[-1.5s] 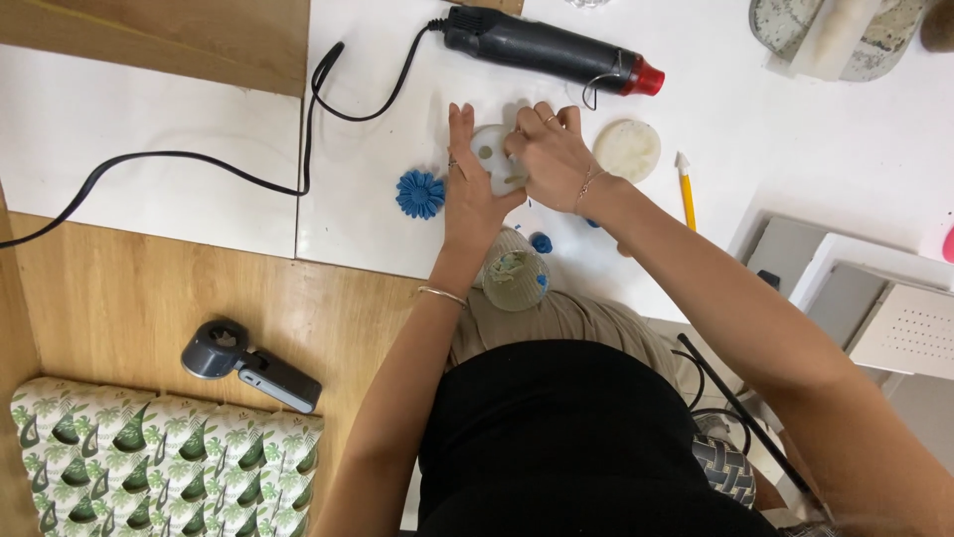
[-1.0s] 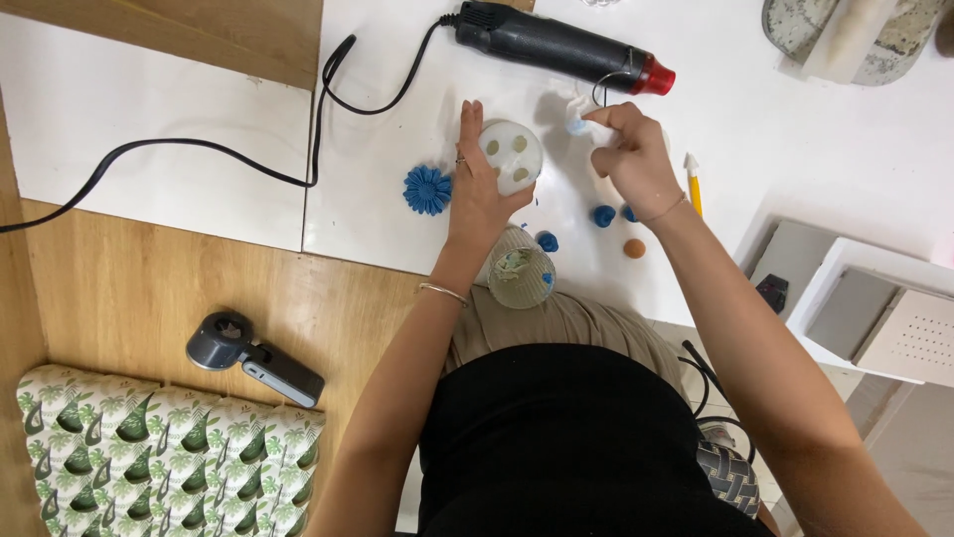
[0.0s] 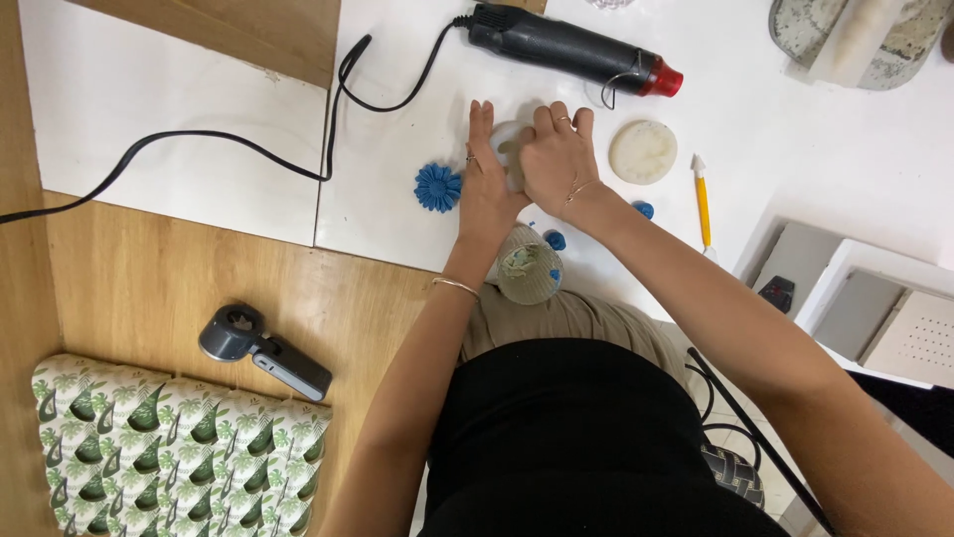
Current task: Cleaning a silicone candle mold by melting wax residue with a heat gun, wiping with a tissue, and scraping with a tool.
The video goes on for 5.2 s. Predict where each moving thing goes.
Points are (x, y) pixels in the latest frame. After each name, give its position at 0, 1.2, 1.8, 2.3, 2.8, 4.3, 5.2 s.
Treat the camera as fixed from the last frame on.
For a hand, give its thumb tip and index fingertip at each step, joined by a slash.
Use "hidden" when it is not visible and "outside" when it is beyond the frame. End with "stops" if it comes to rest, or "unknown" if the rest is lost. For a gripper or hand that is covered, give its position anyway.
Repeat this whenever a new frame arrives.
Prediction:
crumpled white tissue: hidden hidden (578, 123) (584, 150) (578, 131) (518, 135) (523, 205)
left hand: (541, 180)/(473, 102) (537, 183)/(488, 121) (547, 196)/(483, 109) (520, 197)/(489, 116) (530, 193)/(466, 109) (508, 196)/(486, 105) (510, 193)/(486, 103)
right hand: (535, 165)/(537, 149) (523, 172)/(529, 154) (593, 145)/(577, 119) (581, 79)/(579, 30) (577, 152)/(582, 137) (532, 146)/(521, 132) (534, 195)/(522, 188)

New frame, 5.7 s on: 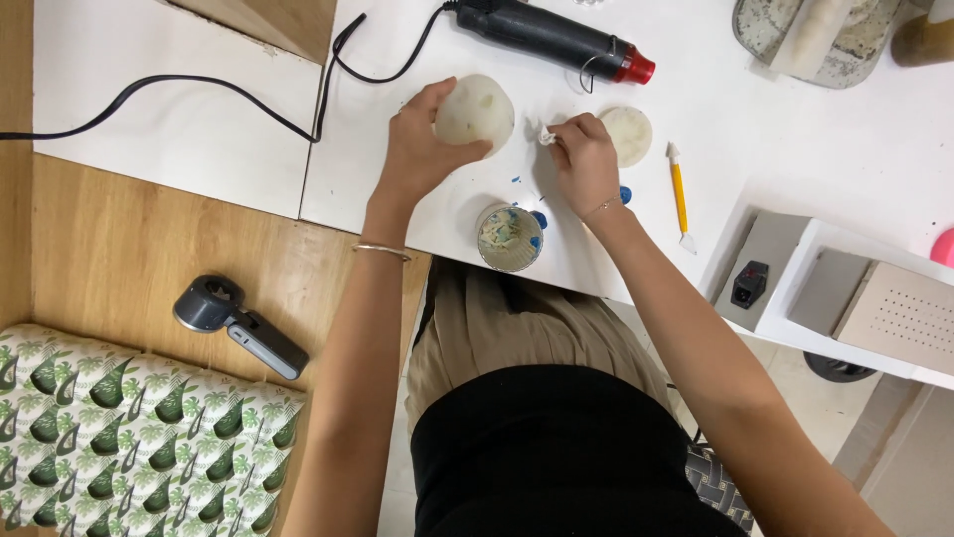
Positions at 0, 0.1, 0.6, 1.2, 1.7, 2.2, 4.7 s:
white silicone mold with four holes: (475, 116) (469, 106) (456, 111) (440, 145) (468, 141) (476, 168) hidden
crumpled white tissue: (549, 136) (547, 113) (486, 77) (476, 99) (563, 86) (475, 180) (598, 149)
left hand: (483, 152)/(455, 79) (482, 137)/(442, 70) (474, 146)/(429, 82) (476, 172)/(398, 109) (490, 186)/(434, 92) (494, 213)/(463, 120) outside
right hand: (556, 145)/(553, 129) (546, 128)/(549, 113) (492, 98)/(488, 84) (471, 114)/(474, 102) (556, 95)/(563, 81) (497, 189)/(484, 173) (594, 130)/(606, 124)

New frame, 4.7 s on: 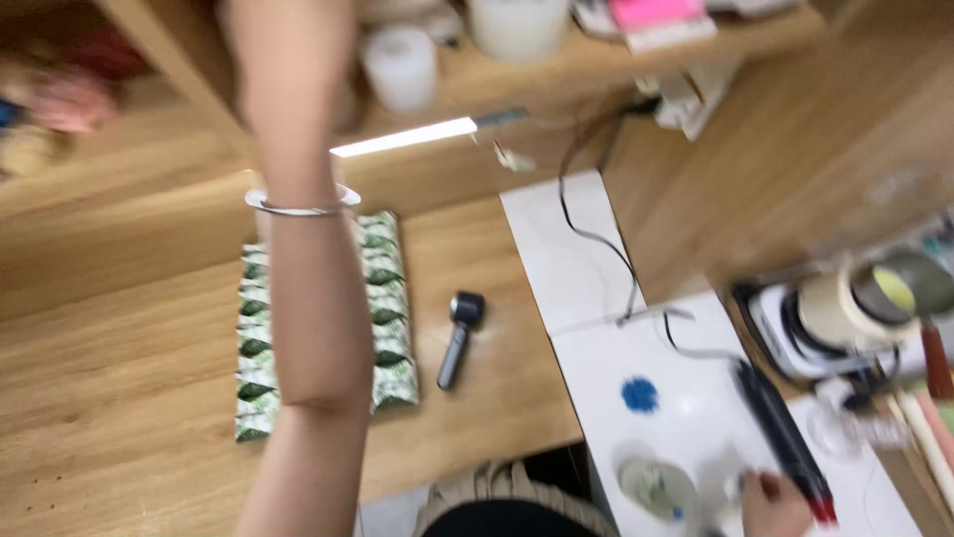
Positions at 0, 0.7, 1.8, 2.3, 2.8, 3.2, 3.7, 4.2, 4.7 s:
crumpled white tissue: (741, 486) (747, 443) (770, 448) stops
clear cup with wax scraps: (656, 488) (656, 488) (593, 353) (618, 370) (632, 401) (649, 406) (637, 403) (643, 407) (647, 407)
large blue wax flower: (639, 395) (639, 395) (652, 365) outside outside outside outside stops
small blue wax piece: (756, 526) (756, 526) (756, 526) (756, 526) (756, 526) (756, 526) outside outside outside
left hand: (414, 17)/outside (656, 486)/(705, 403) (613, 384)/(605, 324) (634, 407)/(639, 344) (657, 440)/(655, 372) (671, 444)/(675, 378) (661, 442)/(660, 376) (671, 446)/(663, 377) (673, 447)/(667, 379)
right hand: (749, 472)/(762, 479) (740, 457)/(755, 439) (637, 371)/(665, 350) outside outside (790, 531)/(829, 535) outside outside outside

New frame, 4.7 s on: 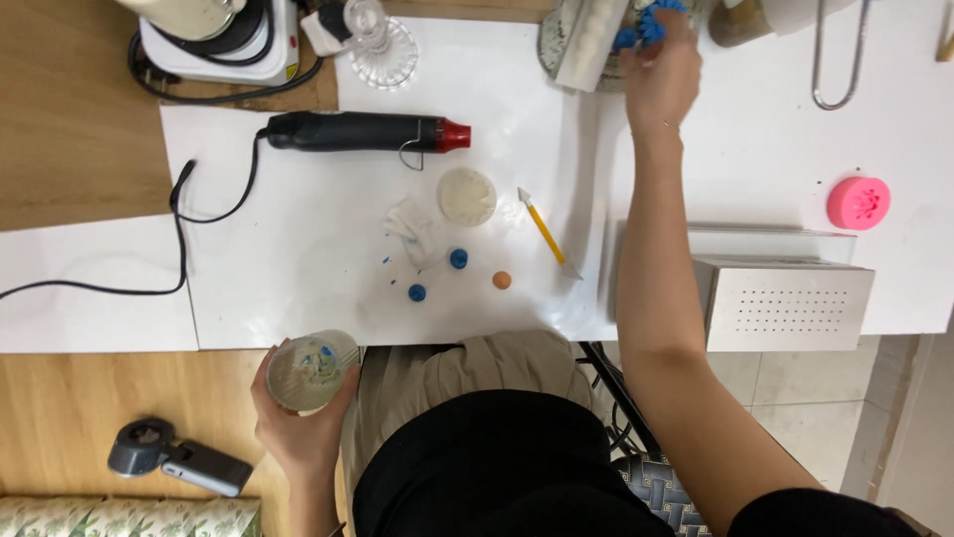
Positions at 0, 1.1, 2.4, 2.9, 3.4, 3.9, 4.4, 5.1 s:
crumpled white tissue: (410, 233) (410, 233) (410, 233) (410, 233) (410, 233) (381, 213) (388, 207) (423, 298)
clear cup with wax scraps: (310, 371) (300, 391) (304, 394) (311, 372) (316, 366) (313, 379) (380, 392) (424, 343)
small blue wax piece: (458, 258) (623, 59) (624, 35) (624, 35) (624, 35) (624, 35) hidden hidden
small blue wax piece: (417, 292) (417, 292) (506, 162) outside (654, 2) hidden hidden hidden
left hand: (354, 370)/(275, 349) (346, 382)/(265, 367) (348, 388)/(270, 371) (353, 368)/(274, 354) (357, 361)/(282, 344) (352, 382)/(285, 357) (399, 405)/(362, 366) (449, 356)/(404, 331)
right hand: (629, 57)/(650, 24) (622, 68)/(639, 43) (502, 176)/(504, 147) (659, 7)/outside (651, 23)/outside (398, 237)/(388, 209) (405, 211)/(390, 206) (443, 308)/(428, 305)

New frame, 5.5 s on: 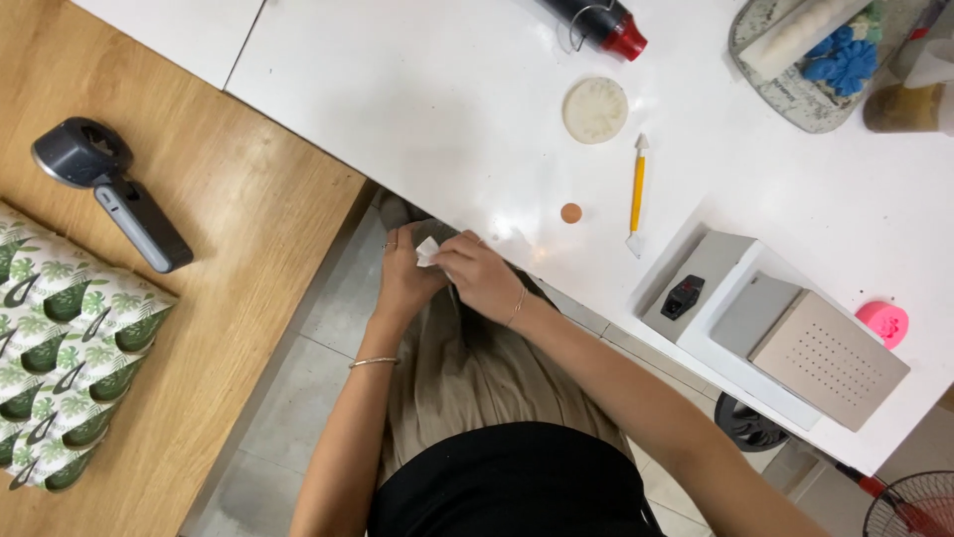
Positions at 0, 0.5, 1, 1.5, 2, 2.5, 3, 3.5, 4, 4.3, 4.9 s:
crumpled white tissue: (428, 252) (556, 199) (686, 146) (817, 92) (517, 28) (414, 177) (465, 87) (498, 126) outside (376, 199) (365, 202)
clear cup with wax scraps: (432, 242) (447, 261) (433, 250) (396, 260) (380, 289) (413, 225) (416, 225) (415, 221) (407, 220) (411, 222) (392, 215)
small orange wax piece: (571, 213) (594, 211) (892, 66) (848, 46) stops
left hand: (454, 273)/(425, 226) (461, 297)/(448, 237) (457, 284)/(422, 222) (425, 285)/(375, 236) (407, 310)/(365, 263) (428, 253)/(388, 213) (434, 250)/(395, 207) (432, 245)/(395, 201) (430, 245)/(387, 206) (425, 239)/(381, 204) (418, 234)/(373, 207)
right hand: (455, 264)/(443, 256) (577, 220)/(603, 209) (899, 64)/(919, 58) (865, 81)/(834, 78) (532, 58)/(534, 42) (432, 196)/(413, 190) (480, 127)/(468, 118) (508, 160)/(498, 150) (450, 12)/(433, 1) (413, 183)/(400, 187) (398, 193)/(383, 201)

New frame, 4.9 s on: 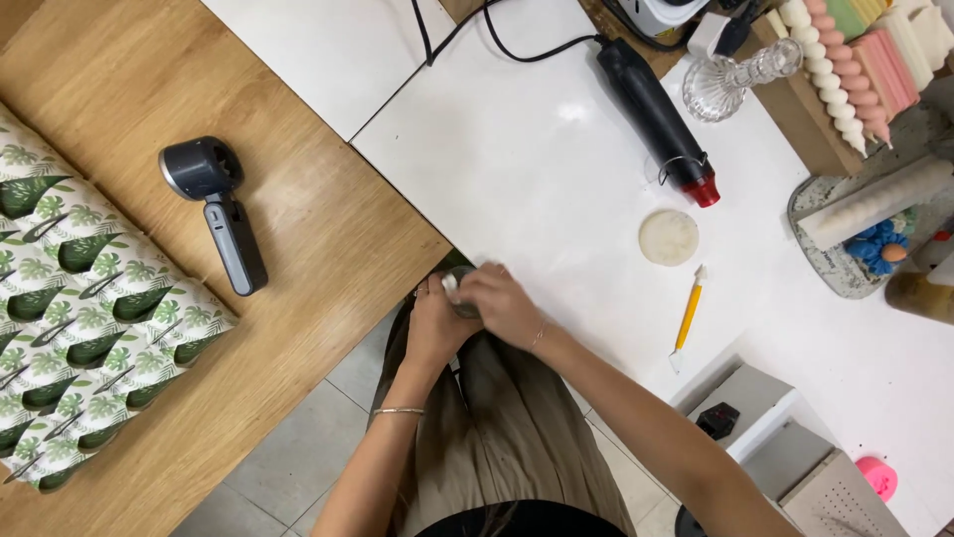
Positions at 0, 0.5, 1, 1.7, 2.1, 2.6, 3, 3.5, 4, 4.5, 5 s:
crumpled white tissue: (452, 285) (454, 284) (399, 171) (550, 220) (668, 190) (614, 241) (575, 278) (634, 301) (613, 309) stops
clear cup with wax scraps: (464, 294) (463, 293) (463, 288) (476, 297) (479, 307) (478, 299) (493, 327) (527, 304) (567, 232) (555, 229) (555, 229)
flat round cream silicone mold: (668, 237) (668, 237) (668, 237) (668, 237) (668, 237) (668, 237) (668, 237) (668, 237) (650, 228) (527, 314) (528, 274)
yellow scraping tool: (689, 316) (689, 316) (689, 316) (689, 316) (689, 316) (689, 316) (689, 316) (689, 316) (689, 316) (689, 316) (688, 286)
left hand: (484, 320)/(447, 281) (479, 314)/(446, 278) (480, 314)/(437, 275) (490, 328)/(460, 276) (492, 339)/(467, 284) (485, 330)/(471, 285) (500, 357)/(493, 301) (540, 347)/(527, 274) (585, 273)/(570, 199) (551, 320)/(551, 285) (549, 296)/(540, 256)
right hand: (476, 277)/(461, 281) (468, 266)/(463, 270) (412, 178)/(416, 181) (562, 240)/(553, 236) (658, 208)/(657, 210) (487, 321)/(483, 321) (582, 303)/(575, 303) (650, 312)/(659, 314) (627, 244)/(697, 228) (582, 338)/(623, 279) (710, 258)/(716, 267)

